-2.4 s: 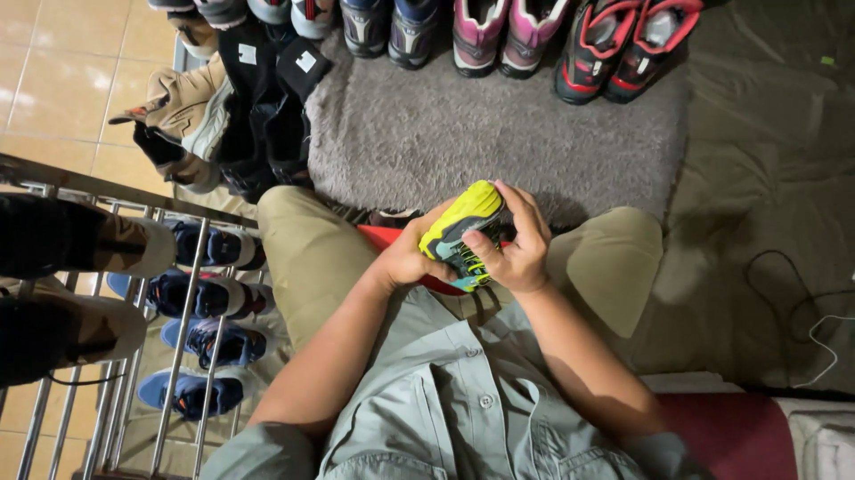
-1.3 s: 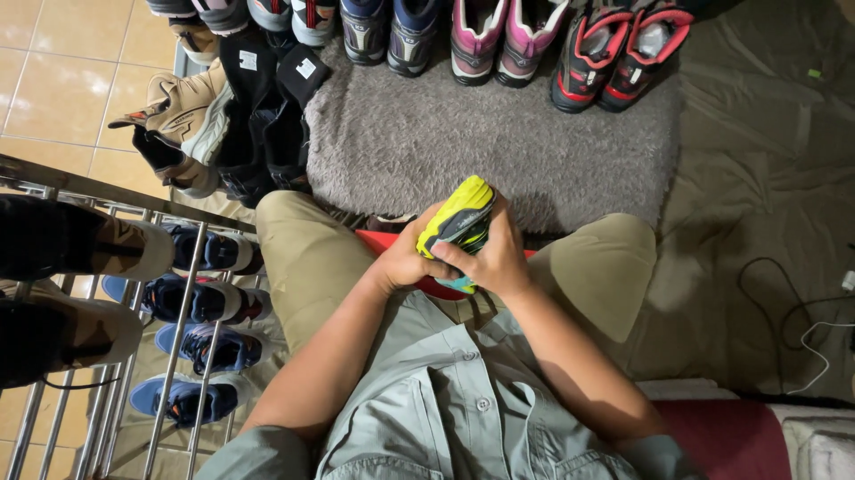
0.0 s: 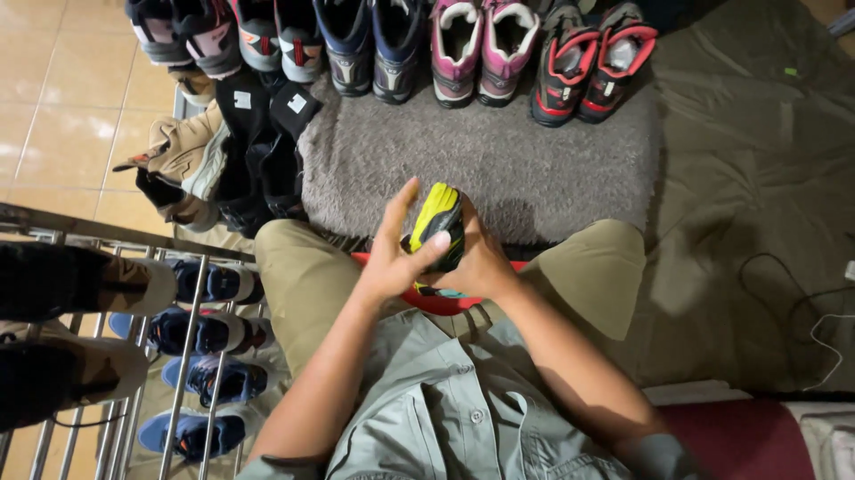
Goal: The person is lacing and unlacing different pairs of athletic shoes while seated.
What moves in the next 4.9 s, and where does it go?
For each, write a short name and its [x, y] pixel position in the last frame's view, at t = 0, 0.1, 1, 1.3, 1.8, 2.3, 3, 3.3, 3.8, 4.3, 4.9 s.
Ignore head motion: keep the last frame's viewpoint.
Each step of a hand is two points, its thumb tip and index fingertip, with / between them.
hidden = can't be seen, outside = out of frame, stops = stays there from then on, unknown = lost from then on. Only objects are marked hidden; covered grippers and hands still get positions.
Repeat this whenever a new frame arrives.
teal and yellow trail shoe: [438, 233] [440, 236] [444, 245] [449, 248] [444, 246] [444, 238] [442, 228] [443, 227] [437, 229] [429, 244] [428, 233]
left hand: [448, 242]/[413, 181] [457, 223]/[434, 173] [475, 212]/[461, 197] [469, 210]/[465, 193] [469, 201]/[458, 194] [467, 224]/[453, 179] [462, 218]/[444, 174] [467, 218]/[443, 172] [460, 225]/[438, 175] [455, 254]/[427, 187] [448, 263]/[444, 246]
right hand: [418, 280]/[449, 188] [413, 277]/[450, 183] [416, 287]/[449, 217] [420, 285]/[453, 211] [406, 278]/[445, 208] [419, 277]/[449, 208] [414, 271]/[451, 192] [419, 271]/[454, 193] [422, 270]/[450, 205] [409, 292]/[442, 207] [428, 276]/[451, 204]

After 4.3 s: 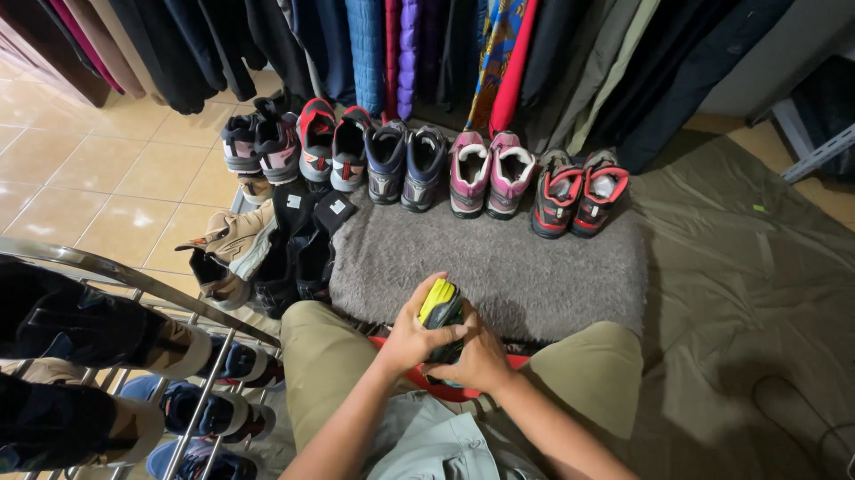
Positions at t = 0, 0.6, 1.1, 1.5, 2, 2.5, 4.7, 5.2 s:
teal and yellow trail shoe: [442, 324] [442, 315] [417, 313] [433, 321] [436, 332] [430, 305] outside outside
left hand: [465, 332]/[444, 275] [458, 343]/[455, 329] [403, 305]/[433, 304] [349, 293]/[369, 285] [379, 300]/[381, 303] [418, 305]/[401, 299] unknown
right hand: [421, 369]/[455, 294] [439, 356]/[462, 292] [447, 355]/[459, 295] [466, 338]/[473, 306] [472, 338]/[468, 314] [463, 323]/[470, 302] [446, 364]/[449, 340] [454, 336]/[455, 322]

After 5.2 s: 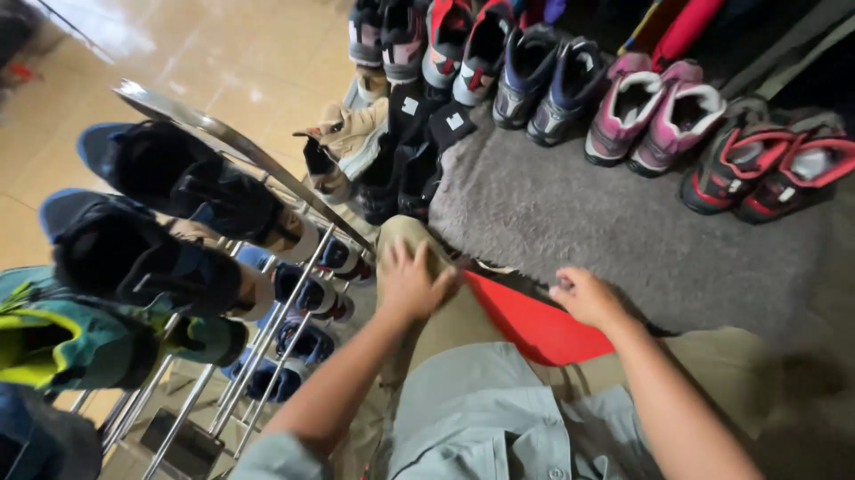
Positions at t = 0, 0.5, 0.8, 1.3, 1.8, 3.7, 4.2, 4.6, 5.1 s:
red and gray sneaker: [446, 40] [446, 40] [446, 40] [446, 40] [446, 40] outside [481, 135] [500, 199] [500, 200]
red and gray sneaker: [484, 53] [484, 53] [484, 53] [484, 53] [484, 53] outside [539, 144] [562, 221] [580, 242]
left hand: [454, 273]/[428, 246] [373, 145]/[334, 115] [370, 124]/[334, 128] [368, 122]/[334, 134] [361, 123]/[337, 130] [476, 42]/[461, 25] [536, 240]/[519, 210] [549, 297]/[545, 259] [587, 324]/[578, 286]
right hand: [555, 294]/[559, 279] [503, 307]/[520, 294] [499, 303]/[525, 299] [499, 296]/[530, 298] [493, 295]/[524, 295] [490, 285]/[520, 291] [535, 251]/[544, 248] [546, 248]/[546, 237] [564, 259]/[564, 246]

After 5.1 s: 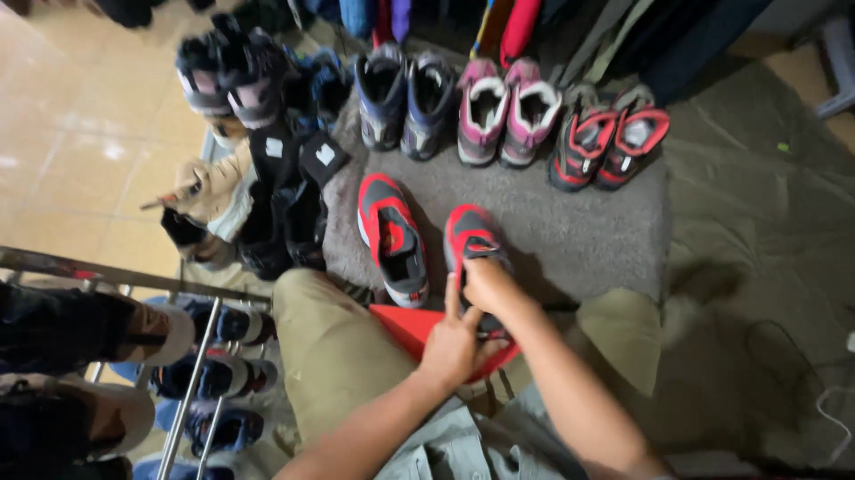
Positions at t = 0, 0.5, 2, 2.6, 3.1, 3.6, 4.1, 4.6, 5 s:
red and gray sneaker: [476, 264] [486, 281] stops
black shoelace: hidden [501, 297] [438, 320] [455, 314] [450, 336] [456, 297] [503, 268] [516, 258] [527, 251]
left hand: [502, 346]/[485, 309] [495, 318]/[495, 303] [409, 330]/[400, 306] [423, 327]/[422, 325] [449, 340]/[448, 312] [280, 275]/[276, 286] [286, 243]/[273, 270] [216, 115]/[206, 121] [469, 297]/[464, 273]
right hand: [468, 279]/[465, 266] [519, 300]/[515, 285] [467, 322]/[458, 310] [469, 319]/[458, 318] [449, 333]/[446, 343] [634, 322]/[627, 325] [774, 281]/[773, 278] unknown

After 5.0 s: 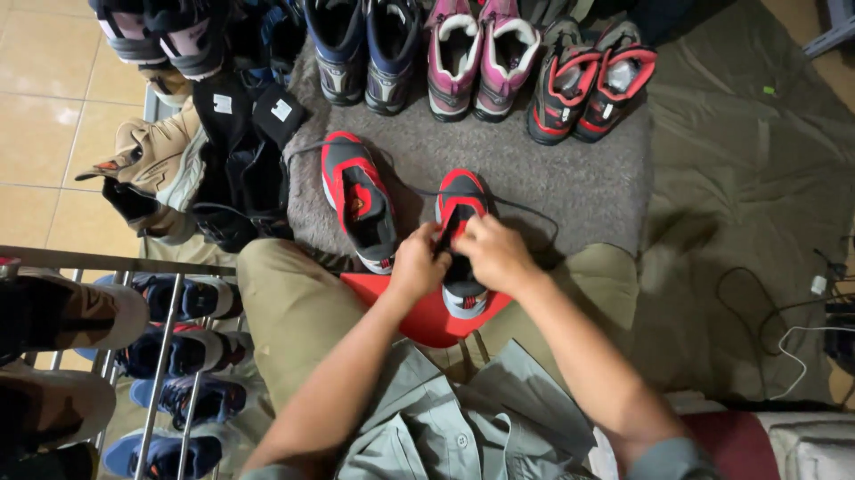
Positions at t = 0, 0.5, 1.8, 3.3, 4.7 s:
red and gray sneaker: [462, 243] [451, 266] stops
black shoelace: [505, 204] [427, 200] [485, 206] [490, 207] [432, 209]
left hand: [446, 254]/[440, 230] [449, 259]/[441, 237] [441, 237]/[448, 229] stops
right hand: [468, 249]/[458, 246] [476, 226]/[465, 222] [455, 243]/[457, 244] [455, 245]/[452, 237] [457, 237]/[454, 227]

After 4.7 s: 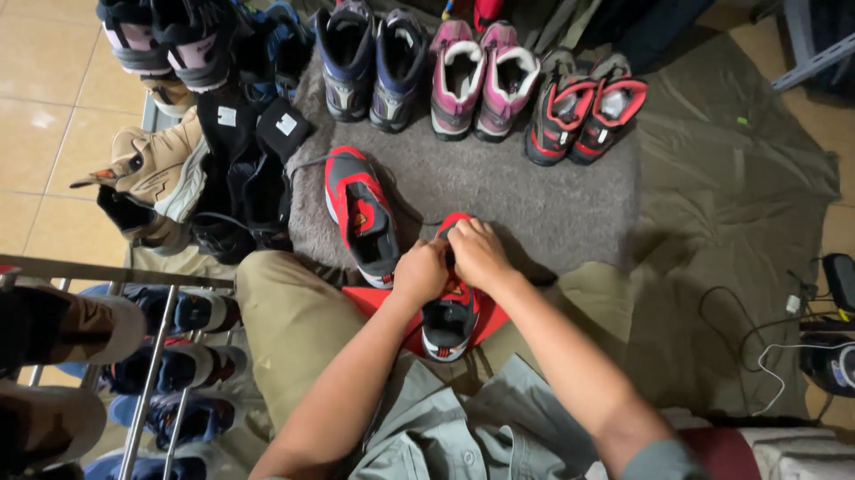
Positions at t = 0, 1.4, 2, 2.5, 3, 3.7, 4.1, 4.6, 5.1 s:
black shoelace: [434, 229] [482, 219] [437, 209] [446, 216] [444, 219] [443, 214] [437, 214] [478, 241] [457, 227]
left hand: [443, 258]/[448, 252] [459, 221]/[459, 219] [310, 152]/[313, 158] [484, 263]/[477, 263] [463, 264]/[459, 260] [460, 254]/[458, 252] [462, 251]/[461, 252] [477, 255]/[472, 253] [472, 256]/[472, 254]
right hand: [458, 257]/[456, 247] [494, 225]/[487, 225] [528, 260]/[526, 257] [487, 225]/[482, 224] [483, 242]/[481, 241] [472, 241]/[475, 236] [470, 245]/[470, 237] [487, 248]/[481, 245] [478, 251]/[469, 250]

